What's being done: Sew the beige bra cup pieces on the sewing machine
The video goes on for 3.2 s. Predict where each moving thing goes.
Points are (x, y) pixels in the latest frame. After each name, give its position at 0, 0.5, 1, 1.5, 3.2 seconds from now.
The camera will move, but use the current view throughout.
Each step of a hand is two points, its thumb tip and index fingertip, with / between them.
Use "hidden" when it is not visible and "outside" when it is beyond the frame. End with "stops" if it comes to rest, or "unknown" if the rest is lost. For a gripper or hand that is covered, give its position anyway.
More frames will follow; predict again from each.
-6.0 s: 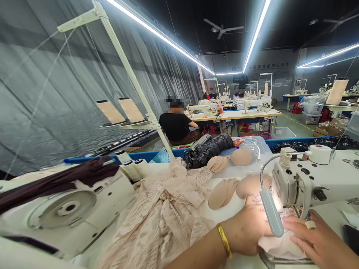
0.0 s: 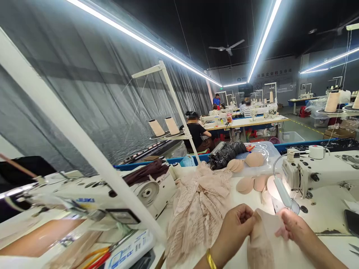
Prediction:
beige bra cup fabric piece: (266, 238) (270, 236) (277, 217) (284, 221) (287, 222)
left hand: (256, 218)/(253, 223) (270, 225)/(261, 217) (275, 234)/(272, 233) (280, 224)/(277, 227) (284, 213)/(281, 212)
right hand: (279, 211)/(277, 226) (288, 220)/(280, 220) (288, 222)/(280, 226) (299, 223)/(295, 231) (301, 216)/(294, 219)

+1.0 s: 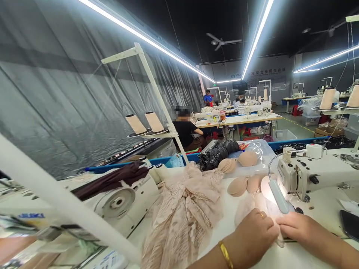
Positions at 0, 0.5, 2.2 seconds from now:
beige bra cup fabric piece: (272, 223) (280, 227) (283, 227)
left hand: (270, 242)/(267, 242) (276, 230)/(272, 235) (280, 217)/(277, 216)
right hand: (284, 228)/(276, 234) (296, 229)/(291, 238) (297, 220)/(290, 224)

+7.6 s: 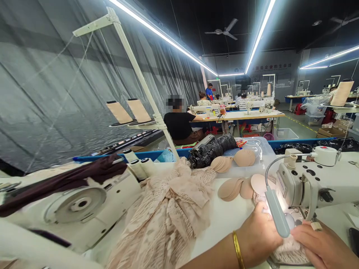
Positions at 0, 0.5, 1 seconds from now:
right hand: (305, 242)/(294, 244) (301, 227)/(293, 222) (290, 256)/(281, 234)

